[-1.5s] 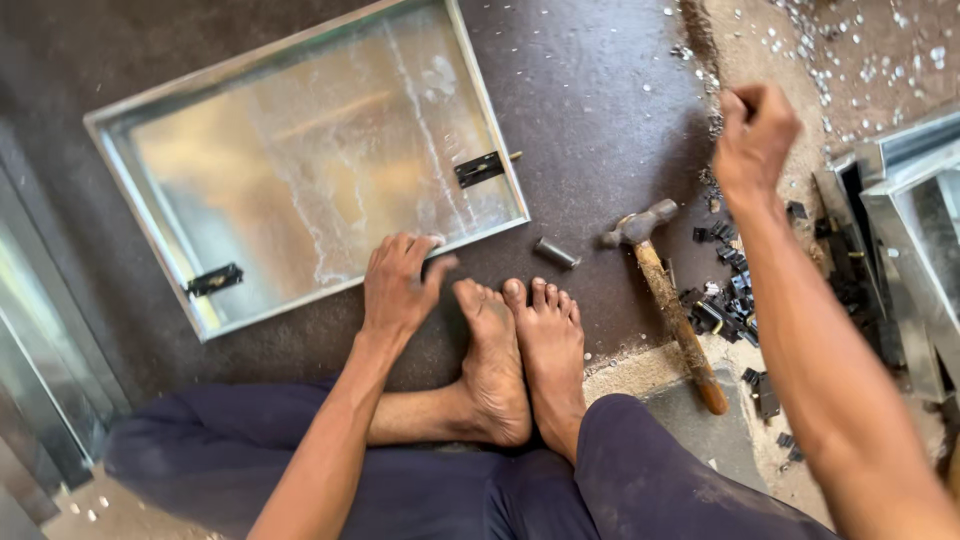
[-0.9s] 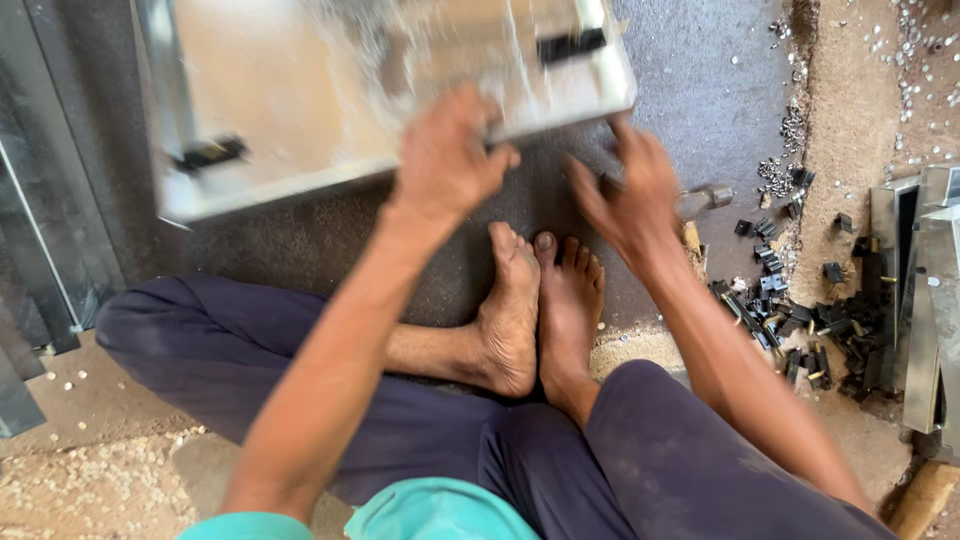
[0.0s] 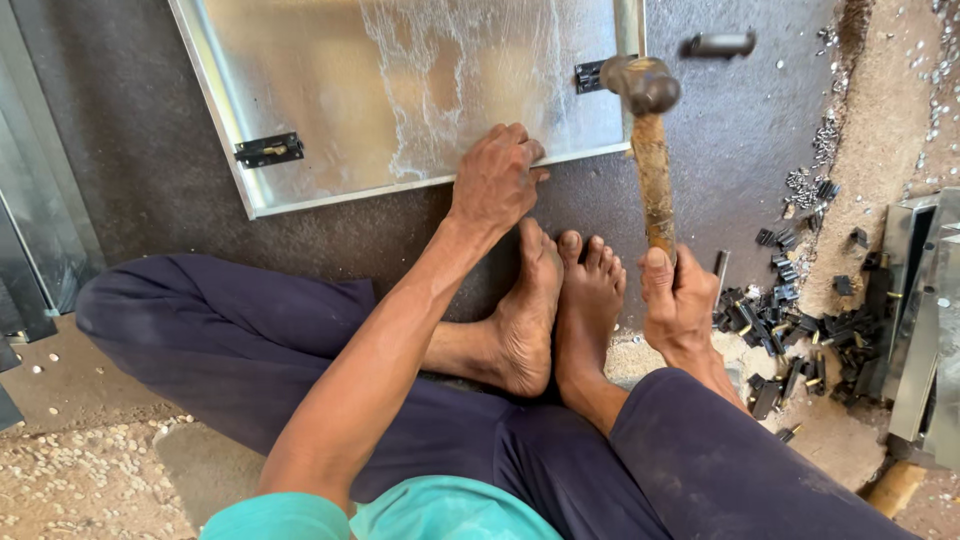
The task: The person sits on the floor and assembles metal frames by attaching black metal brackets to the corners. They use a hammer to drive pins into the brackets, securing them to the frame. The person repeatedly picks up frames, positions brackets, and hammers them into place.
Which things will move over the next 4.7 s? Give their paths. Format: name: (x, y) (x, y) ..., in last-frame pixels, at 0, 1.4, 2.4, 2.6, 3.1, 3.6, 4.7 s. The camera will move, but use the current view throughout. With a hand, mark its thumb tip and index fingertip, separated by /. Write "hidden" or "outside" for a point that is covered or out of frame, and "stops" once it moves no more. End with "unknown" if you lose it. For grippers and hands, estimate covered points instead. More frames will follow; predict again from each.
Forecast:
shallow sheet-metal tray frame: (420, 75) (409, 41) (448, 41) (448, 41) (448, 41) (448, 41) (406, 26)
wooden-handled hammer: (651, 172) (669, 176) outside (832, 251) outside (687, 173) (656, 182)
thin steel punch rod: (720, 273) (720, 273) (756, 266) (613, 68) (602, 80) (606, 74) outside
left hand: (545, 174)/(535, 158) (580, 72)/(553, 49) (725, 240)/(740, 247) (622, 87)/(639, 76) (581, 92)/(604, 69) (583, 78)/(597, 60) (591, 63)/(556, 12)
right hand: (652, 255)/(648, 276) (671, 254)/(659, 291) (870, 380)/(821, 391) (777, 336)/(738, 356) (855, 343)/(798, 320) (690, 261)/(683, 299) (667, 256)/(663, 270)

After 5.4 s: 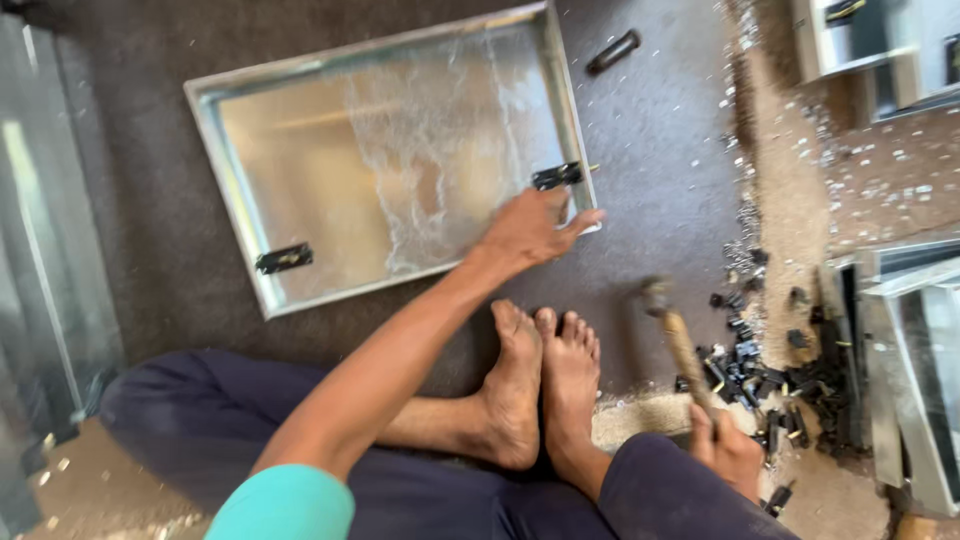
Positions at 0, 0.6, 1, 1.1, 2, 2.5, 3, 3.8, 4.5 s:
shallow sheet-metal tray frame: (393, 162) (386, 176) (610, 218) (708, 181) outside outside outside (925, 7) (925, 7)
shallow sheet-metal tray frame: (926, 375) (926, 375) (926, 375) (926, 375) (926, 375) (926, 375) (926, 375) outside (397, 197)
wooden-handled hammer: (681, 348) (720, 374) stops
left hand: (587, 218)/(550, 215) (447, 168)/(408, 150) (373, 244)/(392, 238) (486, 236)/(494, 215) (809, 370)/(819, 325) (805, 438)/(839, 378) (554, 303)/(590, 257) (858, 357)/(816, 297) (243, 232)/(193, 199)
right hand: (689, 421)/(700, 428) (519, 281)/(524, 249) (791, 314)/(772, 290) (945, 317)/outside outside (867, 4)/outside (856, 52)/(869, 27) (871, 381)/(872, 360) (555, 313)/(545, 286)

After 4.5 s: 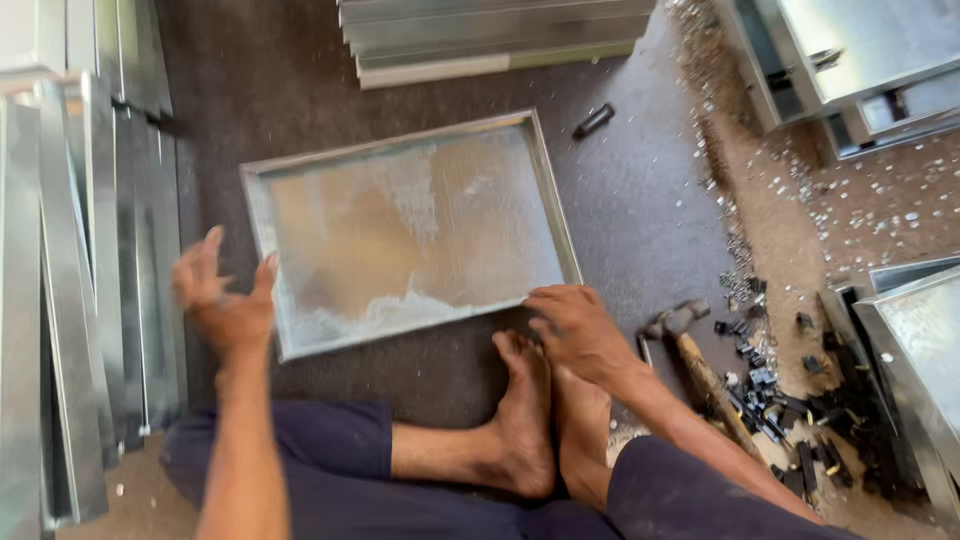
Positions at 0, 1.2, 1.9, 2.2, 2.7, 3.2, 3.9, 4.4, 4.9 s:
black metal latch bracket: hidden outside (842, 495) (843, 479) (608, 318) (421, 293) (440, 277) (519, 188) (527, 186)
left hand: (279, 261)/(242, 236) (589, 324)/(588, 315) (671, 360)/(674, 350) (638, 340)/(641, 333) (609, 343)/(623, 312) (428, 309)/(421, 282) (427, 287)/(430, 278) (510, 193)/(512, 187) (520, 199)/(514, 183)
right hand: (545, 321)/(533, 297) (835, 427)/(858, 429) (869, 502)/(865, 500) (828, 488)/(861, 488) (691, 367)/(691, 357) (755, 247)/(760, 250) (669, 256)/(672, 251) (577, 177)/(572, 170) (541, 196)/(555, 203)

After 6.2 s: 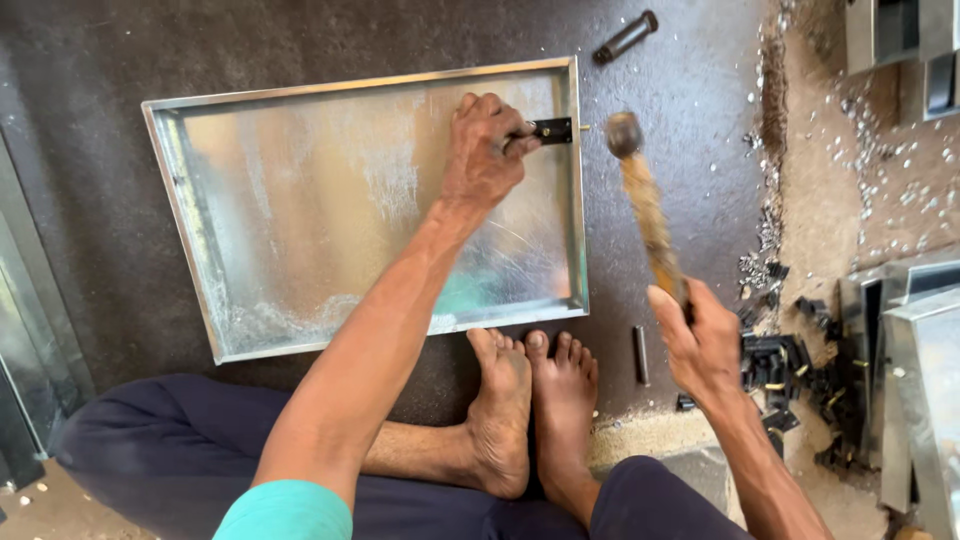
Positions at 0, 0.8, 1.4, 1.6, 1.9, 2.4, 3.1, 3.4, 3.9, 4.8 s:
wooden-handled hammer: (648, 218) (624, 168) (772, 248) (728, 254) (669, 250) (896, 251) (689, 226) (685, 244) (676, 239) (630, 215)
thick dark steel punch: (624, 37) (624, 37) (624, 37) (624, 37) (624, 37) (624, 37) (624, 37) (632, 14) (569, 104) (567, 110)
thin steel punch rod: (641, 355) (641, 355) (684, 331) (557, 106) (554, 84) (574, 92) (612, 170) (696, 298) stops
left hand: (538, 140)/(530, 132) (537, 135)/(529, 129) (657, 318)/(674, 319) (584, 135)/(597, 108) (555, 95)/(559, 66) (557, 111)/(571, 83) (640, 116)/(633, 67) (640, 36)/(640, 14) (550, 112)/(575, 82) (555, 99)/(571, 81)
right hand: (658, 295)/(661, 292) (635, 235)/(631, 267) (753, 309)/(735, 339) (722, 318)/(709, 345) (671, 310)/(664, 340) (758, 262)/(729, 278) (694, 291)/(687, 328) (684, 305)/(677, 345) (684, 302)/(673, 341) (653, 285)/(651, 316)

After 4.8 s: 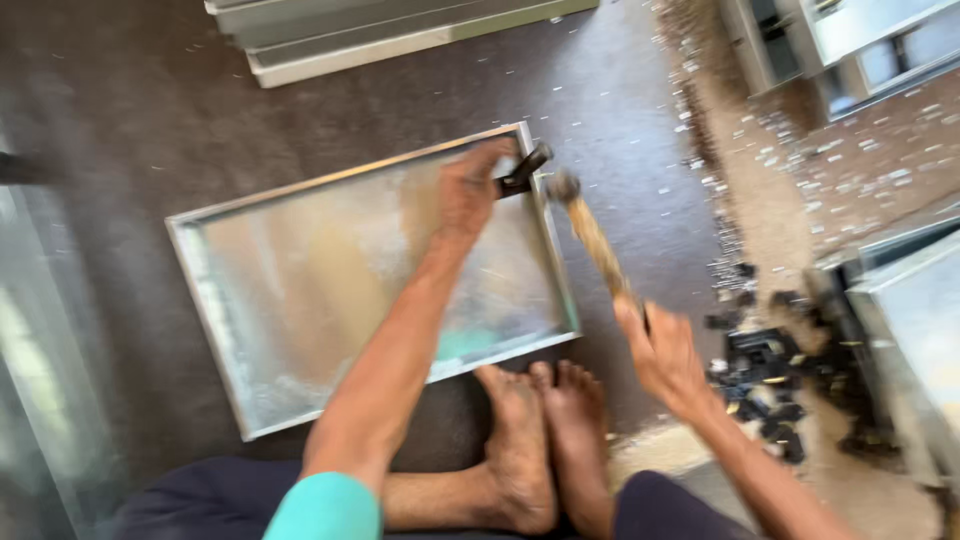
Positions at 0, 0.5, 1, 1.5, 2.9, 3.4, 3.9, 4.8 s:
shallow sheet-metal tray frame: (375, 282) (375, 282) (375, 282) (385, 308) (383, 271) stops
wooden-handled hammer: (595, 247) (701, 346) (701, 346) (701, 346) (566, 241) (576, 235) (661, 187) (713, 170)
thick dark steel punch: (528, 165) (711, 243) stops
black metal latch bracket: (513, 185) (513, 185) (513, 185) (539, 218) (419, 198) stops
left hand: (511, 160)/(521, 143) (576, 197)/(575, 183) (482, 235)/(471, 221) (445, 361)/(429, 360) unknown
right hand: (636, 306)/(643, 337) (727, 343)/(736, 352) (721, 158)/(721, 158) (554, 264)/(547, 243) (596, 309)/(600, 326) (609, 313)/(614, 345) (645, 294)/(625, 302) (707, 279)/(667, 307)

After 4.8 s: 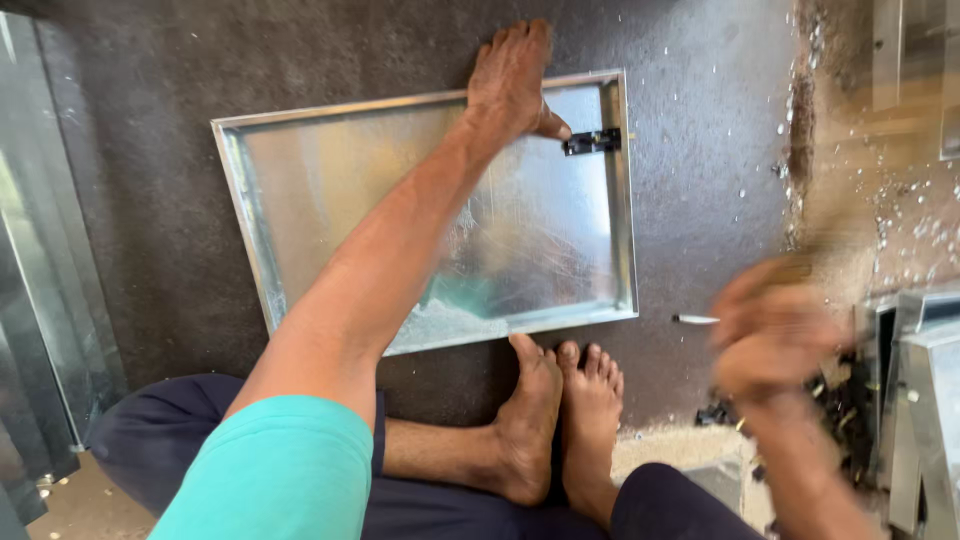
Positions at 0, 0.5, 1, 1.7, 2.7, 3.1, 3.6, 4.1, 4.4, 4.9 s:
shallow sheet-metal tray frame: (435, 213) (410, 207) (382, 200) (209, 337) (446, 182) (465, 204) stops
wooden-handled hammer: (847, 187) (713, 260) (684, 256) hidden (726, 285) stops
black metal latch bracket: hidden hidden hidden hidden (783, 351) (726, 332) (479, 250) (464, 237) (472, 191) (524, 198)
left hand: (564, 139)/(538, 30) (584, 121)/(548, 81) (499, 313)/(470, 289) (312, 324)/(317, 207) (493, 311)/(471, 278) (657, 372)/(659, 302) (476, 264)/(471, 230) (457, 255)/(451, 229) (456, 208)/(460, 191) (511, 203)/(517, 189)
right hand: (790, 301)/(728, 318) (715, 343)/(703, 365) (698, 307)/(728, 308) (572, 246)/(593, 225) (791, 375)/(798, 337) (744, 344)/(747, 324) (774, 228)/(776, 216) (765, 153)/(769, 161) (764, 169)/(765, 167) (758, 166)/(764, 168)

